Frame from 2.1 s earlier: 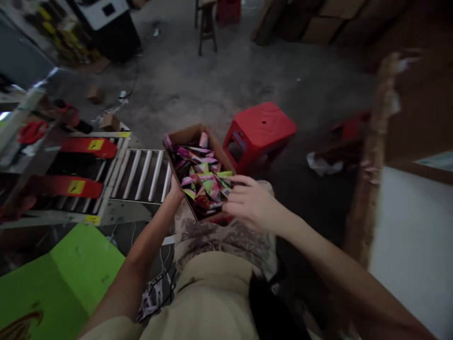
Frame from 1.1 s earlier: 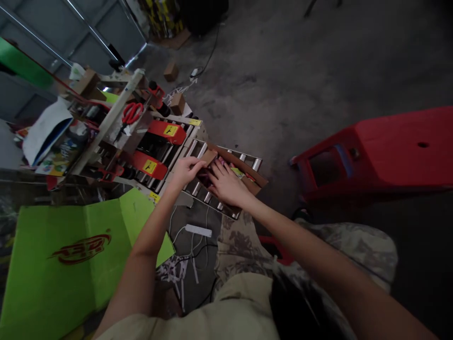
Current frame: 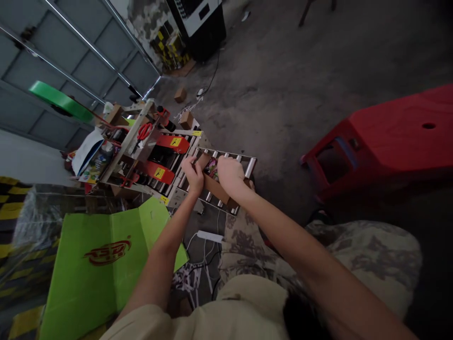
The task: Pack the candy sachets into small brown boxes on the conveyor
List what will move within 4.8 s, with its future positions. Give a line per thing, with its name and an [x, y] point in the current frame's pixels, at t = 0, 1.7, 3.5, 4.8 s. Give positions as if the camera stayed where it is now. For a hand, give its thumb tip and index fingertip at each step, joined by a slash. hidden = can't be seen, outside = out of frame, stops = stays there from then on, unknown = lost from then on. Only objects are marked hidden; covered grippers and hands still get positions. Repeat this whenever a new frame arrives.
small brown box of candy sachets: [219, 179] [172, 156] hidden hidden
small brown box of candy sachets: hidden hidden [216, 183] [209, 175]
left hand: [197, 163]/[197, 158] [212, 167]/[200, 151] [201, 182]/[219, 180] [205, 182]/[208, 184]
right hand: [225, 164]/[223, 164] [318, 243]/[315, 231] [224, 216]/[220, 188] [213, 186]/[207, 176]

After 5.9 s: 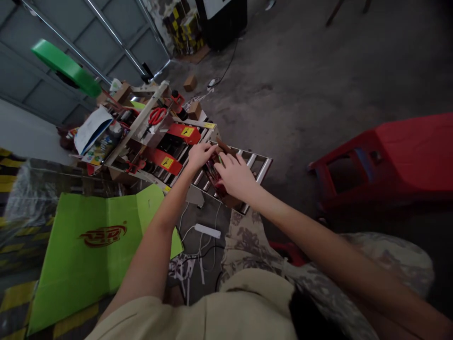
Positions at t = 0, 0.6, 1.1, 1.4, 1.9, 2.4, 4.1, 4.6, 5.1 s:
small brown box of candy sachets: [226, 176] [228, 166] [232, 169] [232, 177] [232, 172] [231, 177] [223, 154] hidden hidden
left hand: [216, 144]/[213, 153] [208, 153]/[210, 160] [216, 148]/[216, 148] [218, 150]/[216, 150] [215, 147]/[215, 140] [227, 153]/[229, 151] unknown
right hand: [218, 179]/[215, 165] [211, 176]/[213, 172] [224, 162]/[215, 166] [232, 158]/[226, 150] [223, 162]/[219, 150] unknown

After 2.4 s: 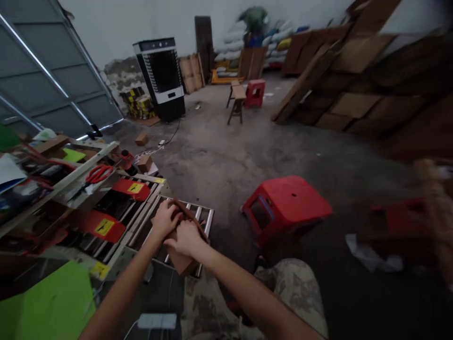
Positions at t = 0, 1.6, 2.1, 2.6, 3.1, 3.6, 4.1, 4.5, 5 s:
small brown box of candy sachets: [183, 240] [173, 219] hidden hidden hidden hidden hidden hidden hidden
small brown box of candy sachets: hidden hidden hidden hidden [244, 259] [169, 233] [180, 226] [179, 234] [179, 235]

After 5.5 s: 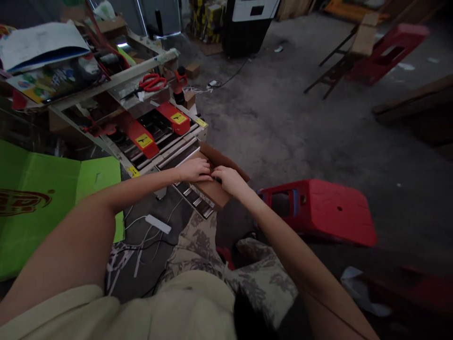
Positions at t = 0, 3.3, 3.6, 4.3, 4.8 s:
right hand: [217, 177]/[209, 177] [231, 196]/[227, 198] [210, 193]/[217, 167] [196, 166]/[198, 161] [209, 157]/[202, 158]

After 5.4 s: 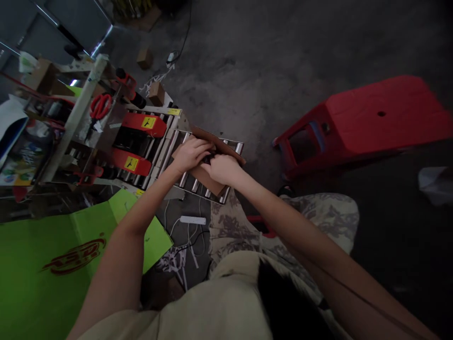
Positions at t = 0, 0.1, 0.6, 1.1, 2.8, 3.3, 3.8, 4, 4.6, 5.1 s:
small brown box of candy sachets: hidden hidden hidden hidden hidden outside [198, 172] [191, 171] [209, 169] [209, 168]
left hand: [209, 154]/[212, 149] [211, 155]/[215, 154] [204, 149]/[198, 150] [192, 150]/[191, 140] outside [310, 194]/[336, 215] [163, 162]/[169, 156] [163, 150]/[169, 145] [184, 153]/[188, 163] [189, 143]/[186, 148]
right hand: [202, 166]/[209, 163] [201, 166]/[209, 163] [206, 166]/[214, 140] [205, 188]/[208, 167] unknown

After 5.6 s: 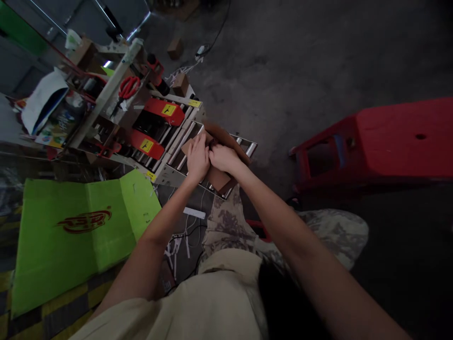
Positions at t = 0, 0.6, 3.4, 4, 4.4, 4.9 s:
small brown box of candy sachets: hidden hidden [205, 160] [208, 152] [207, 152] [214, 163]
green and pink candy sachet: hidden hidden [203, 122] [207, 117] [203, 137] hidden
left hand: [208, 149]/[209, 138] [202, 152]/[195, 138] [182, 131]/[187, 127] [206, 120]/[208, 109] [191, 146]/[199, 141] [189, 141]/[193, 140]
right hand: [211, 152]/[211, 150] [215, 181]/[217, 161] [229, 189]/[225, 183] [191, 176]/[196, 156] [196, 173]/[198, 150] [199, 171]/[195, 159]

